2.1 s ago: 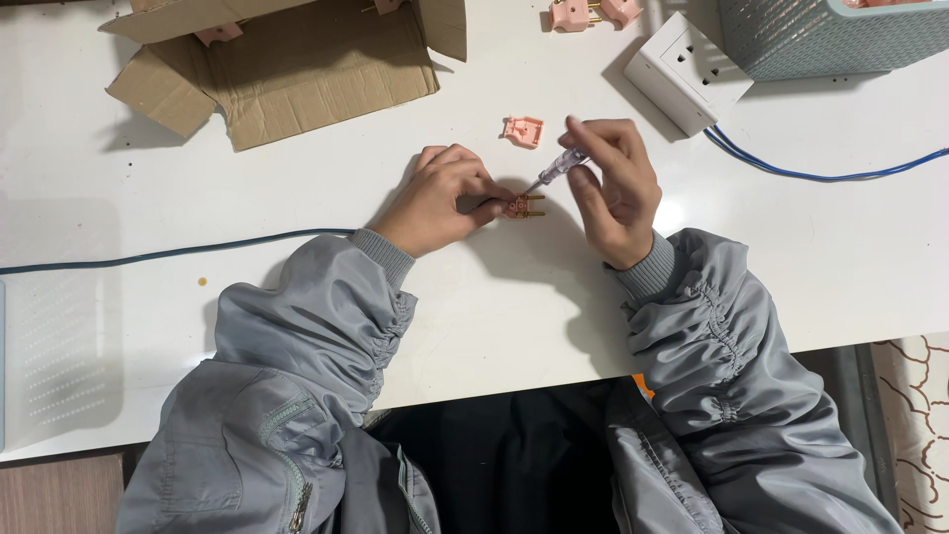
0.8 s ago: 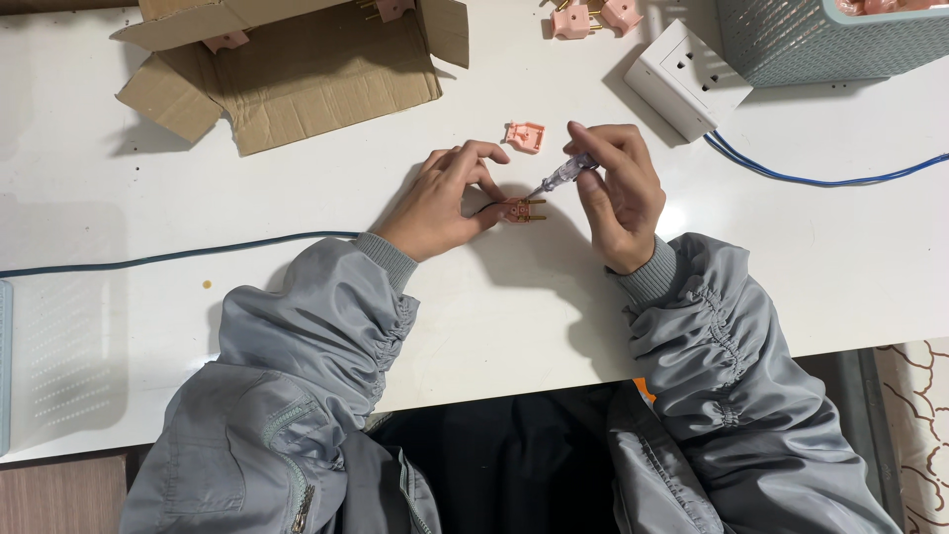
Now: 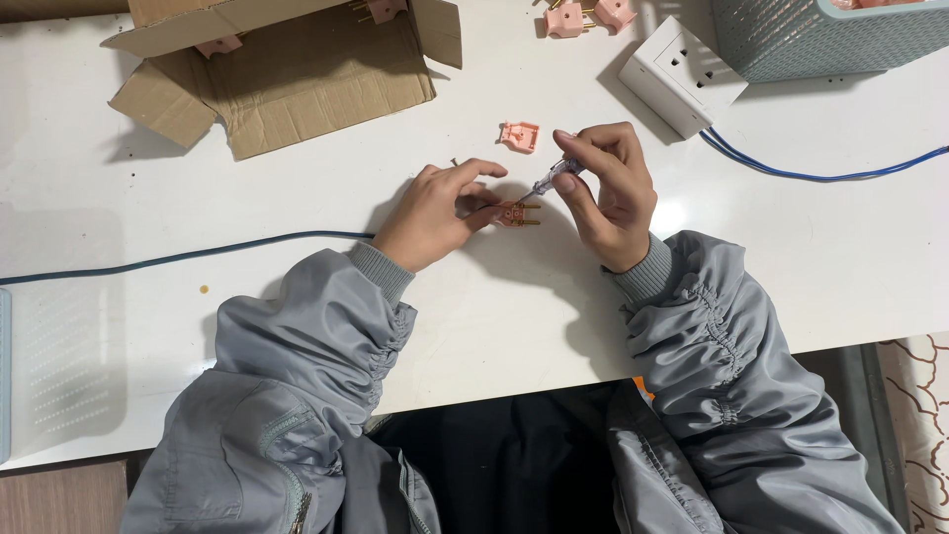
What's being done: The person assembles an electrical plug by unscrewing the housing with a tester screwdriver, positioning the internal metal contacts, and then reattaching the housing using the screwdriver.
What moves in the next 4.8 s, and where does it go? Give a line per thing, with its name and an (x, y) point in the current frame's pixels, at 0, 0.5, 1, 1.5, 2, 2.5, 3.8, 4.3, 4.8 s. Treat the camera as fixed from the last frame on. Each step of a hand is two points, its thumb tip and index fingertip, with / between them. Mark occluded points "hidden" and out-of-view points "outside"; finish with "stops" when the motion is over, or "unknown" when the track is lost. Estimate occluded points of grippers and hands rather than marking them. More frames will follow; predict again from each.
left hand: (500, 213)/(503, 177) (483, 223)/(480, 206) (478, 221)/(475, 217) (481, 221)/(488, 200) (483, 227)/(487, 205) (488, 228)/(489, 203) (486, 226)/(481, 223) stops
right hand: (566, 173)/(562, 130) (560, 178)/(556, 143) (561, 177)/(555, 142) (561, 179)/(560, 143) (555, 180)/(559, 152) (551, 183)/(557, 155) (556, 188)/(546, 153) (545, 194)/(547, 147) (556, 186)/(559, 151)

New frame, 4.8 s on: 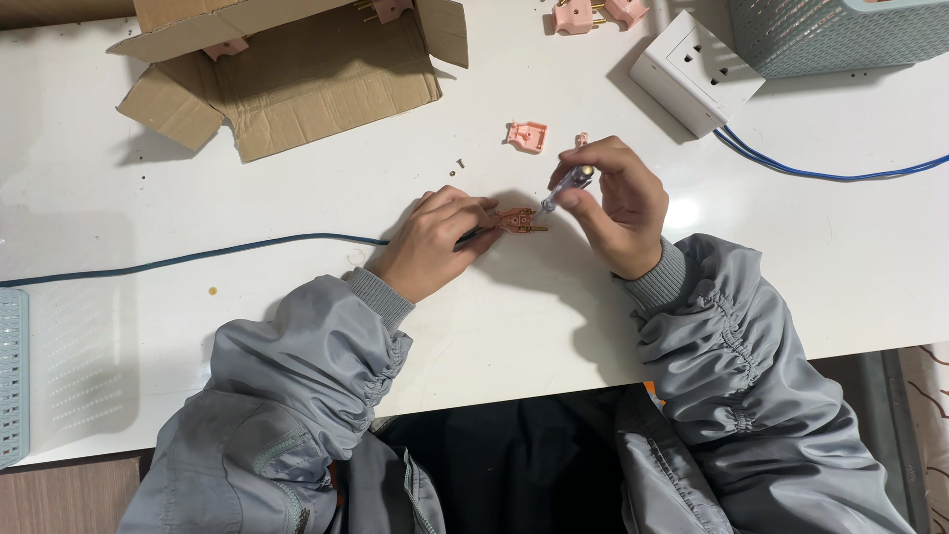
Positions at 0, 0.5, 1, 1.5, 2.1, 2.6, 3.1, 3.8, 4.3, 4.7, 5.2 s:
right hand: (564, 191)/(567, 155) (554, 199)/(558, 166) (548, 203)/(552, 169) (550, 202)/(548, 173) (557, 201)/(550, 165) (556, 204)/(552, 159) (565, 197)/(553, 155) (554, 202)/(547, 166) (558, 198)/(551, 160) (555, 200)/(547, 166) (555, 203)/(544, 165)

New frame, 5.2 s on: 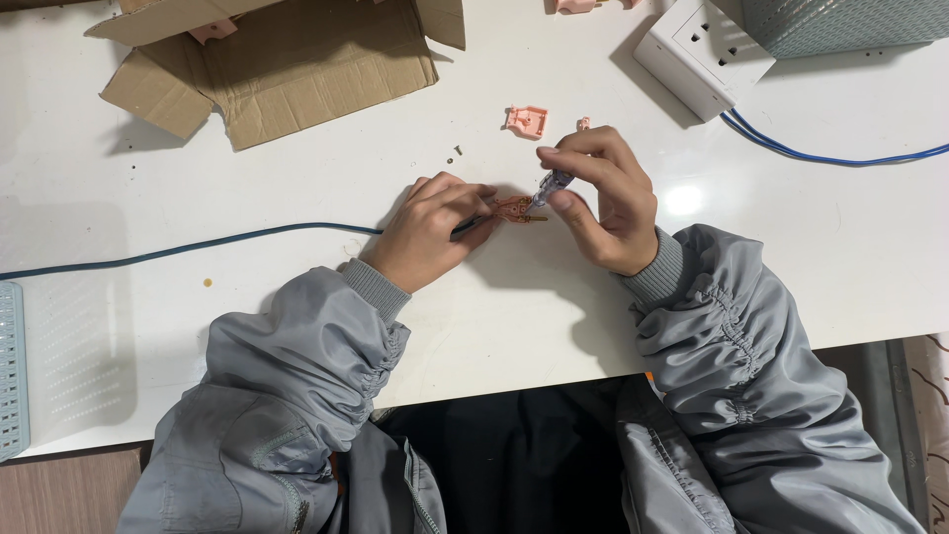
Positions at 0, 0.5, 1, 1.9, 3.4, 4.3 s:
clear tester screwdriver: (550, 185) (551, 187) (552, 186) (552, 184) (553, 181) (599, 84)
right hand: (555, 191)/(544, 151) (559, 195)/(545, 148) (552, 190)/(547, 150) (555, 189)/(547, 150) (556, 183)/(557, 131) (634, 104)/(617, 68)

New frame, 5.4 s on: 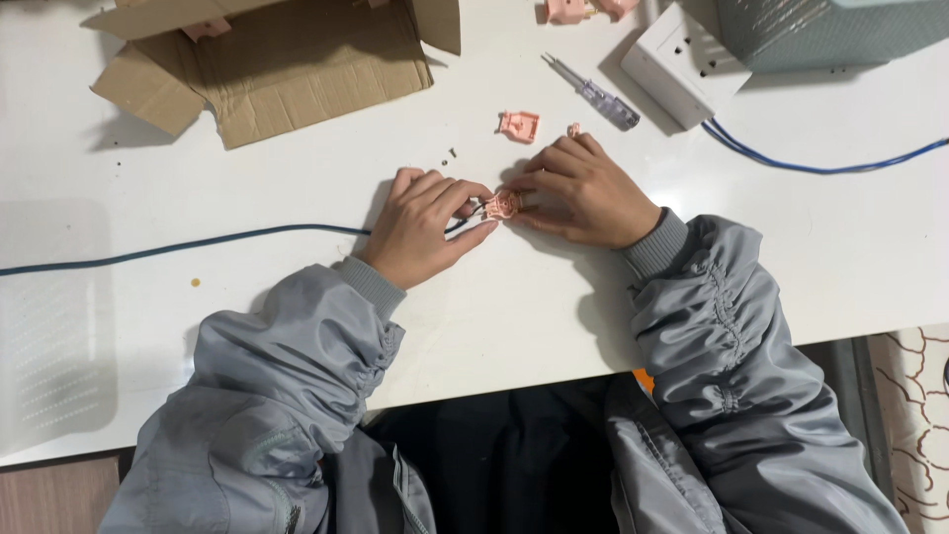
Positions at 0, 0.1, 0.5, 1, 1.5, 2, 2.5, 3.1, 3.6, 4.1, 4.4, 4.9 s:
dark blue cable with stripped ends: (202, 242) (201, 249) (198, 246) (197, 243) (196, 248) (203, 235) (203, 233) (210, 213) stops
left hand: (490, 227)/(488, 201) (489, 225)/(487, 207) (477, 214)/(483, 202) (479, 208)/(484, 196) (481, 210)/(488, 200) (460, 184)/(467, 171) (416, 132)/(407, 97) (453, 151)/(449, 124) (497, 218)/(490, 181) (493, 211)/(485, 189) (492, 210)/(484, 189) (497, 214)/(492, 181)
right hand: (509, 222)/(512, 192) (510, 222)/(513, 192) (514, 216)/(517, 189) (519, 216)/(521, 187) (520, 211)/(521, 184) (526, 207)/(527, 177) (516, 208)/(512, 176) (506, 217)/(503, 177) (509, 213)/(505, 180) (510, 208)/(507, 183) (518, 192)/(515, 177) (519, 186)/(516, 173)

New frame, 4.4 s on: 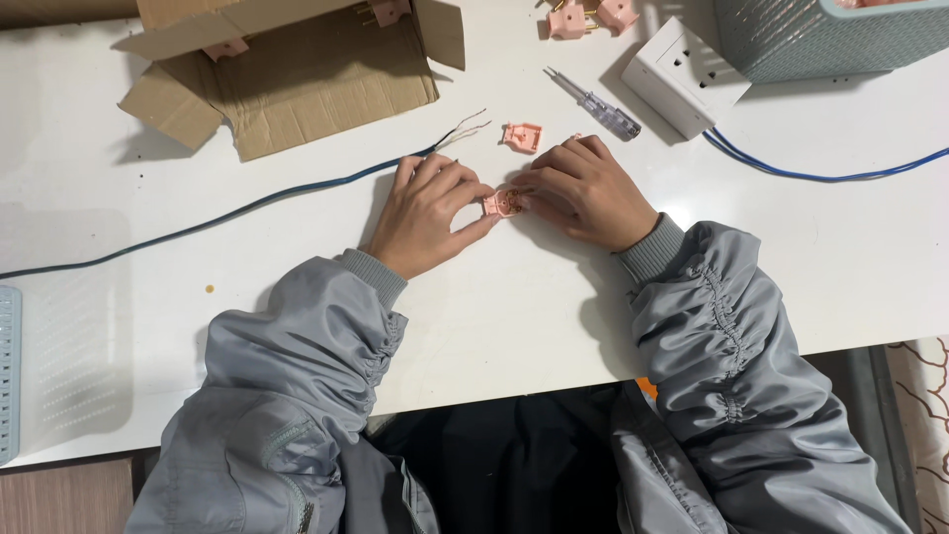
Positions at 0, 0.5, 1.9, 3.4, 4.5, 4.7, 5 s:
pink plug cover: (522, 136) (522, 136) (522, 136) (522, 136) (503, 186) stops
left hand: (496, 215)/(488, 195) (501, 219)/(495, 187) (496, 215)/(505, 196) (499, 223)/(503, 177) (493, 194)/(484, 184) (497, 194)/(484, 193) (501, 208)/(485, 193)
right hand: (521, 198)/(518, 183) (522, 192)/(519, 179) (526, 185)/(525, 179) (540, 156)/(547, 115) (519, 195)/(521, 177) (510, 208)/(513, 166) (512, 210)/(514, 177)

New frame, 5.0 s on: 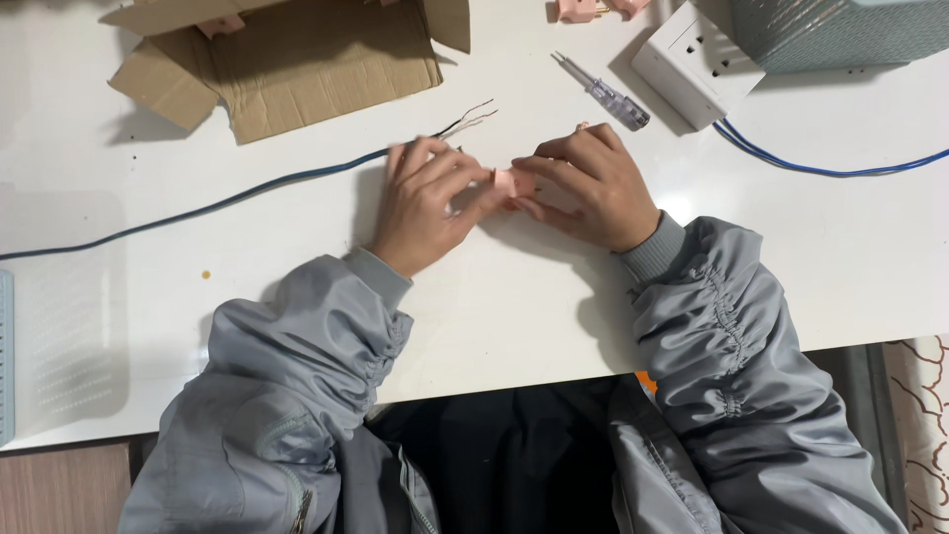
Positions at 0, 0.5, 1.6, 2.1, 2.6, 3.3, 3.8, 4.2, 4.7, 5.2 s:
pink plug cover: (513, 182) (510, 196) (508, 203) (508, 201) (506, 201) (505, 199) (519, 141) stops
small pink cord clamp: (583, 128) (583, 128) (583, 128) (583, 128) (583, 128) (581, 133) (563, 151) hidden hidden hidden
left hand: (505, 201)/(489, 185) (494, 217)/(484, 192) (491, 221)/(485, 188) (492, 216)/(486, 191) (498, 217)/(493, 184) (511, 212)/(505, 190) (523, 157)/(515, 131) (520, 157)/(514, 124) (492, 223)/(494, 160) (501, 215)/(501, 169)
right hand: (516, 203)/(519, 169) (514, 211)/(516, 186) (511, 214)/(509, 186) (513, 216)/(508, 183) (516, 216)/(516, 186) (582, 147)/(590, 118) (566, 165)/(568, 133) (518, 210)/(523, 188) stops

